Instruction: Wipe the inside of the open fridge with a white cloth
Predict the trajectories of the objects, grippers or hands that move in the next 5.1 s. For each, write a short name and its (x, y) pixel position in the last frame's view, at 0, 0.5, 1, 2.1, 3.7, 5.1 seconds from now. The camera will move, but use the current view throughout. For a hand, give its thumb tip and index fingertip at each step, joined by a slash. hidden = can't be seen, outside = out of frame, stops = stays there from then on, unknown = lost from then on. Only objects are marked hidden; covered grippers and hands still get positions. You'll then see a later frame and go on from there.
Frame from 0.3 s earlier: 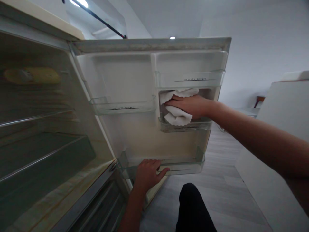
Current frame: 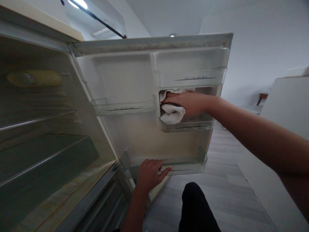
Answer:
white cloth: (173, 108) (182, 103) (182, 105) (186, 105) hidden (188, 117)
left hand: (169, 169)/(160, 171) (169, 168)/(159, 171) (169, 168)/(160, 171) (171, 162)/(163, 165) stops
right hand: (173, 117)/(162, 109) (176, 109)/(179, 104) (177, 113)/(179, 103) (184, 114)/(187, 109) unknown

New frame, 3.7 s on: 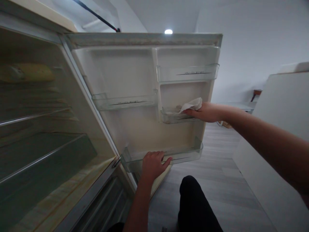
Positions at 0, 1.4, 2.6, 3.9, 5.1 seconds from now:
white cloth: hidden (187, 112) (163, 110) (195, 111) (195, 112)
left hand: (170, 158)/(162, 161) (171, 157)/(163, 159) (172, 152)/(164, 155) (171, 155)/(163, 157) (171, 155)/(164, 157)

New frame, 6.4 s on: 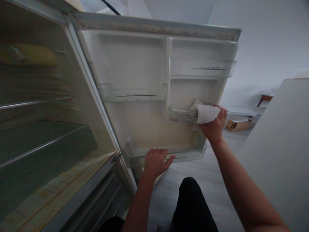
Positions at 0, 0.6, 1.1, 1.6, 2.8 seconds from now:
white cloth: (206, 112) (202, 110) (167, 114) (129, 113) (177, 126)
right hand: (200, 117)/(206, 109) (199, 115)/(202, 108) (163, 128)/(158, 118) (125, 129)/(127, 116) (180, 133)/(175, 123)

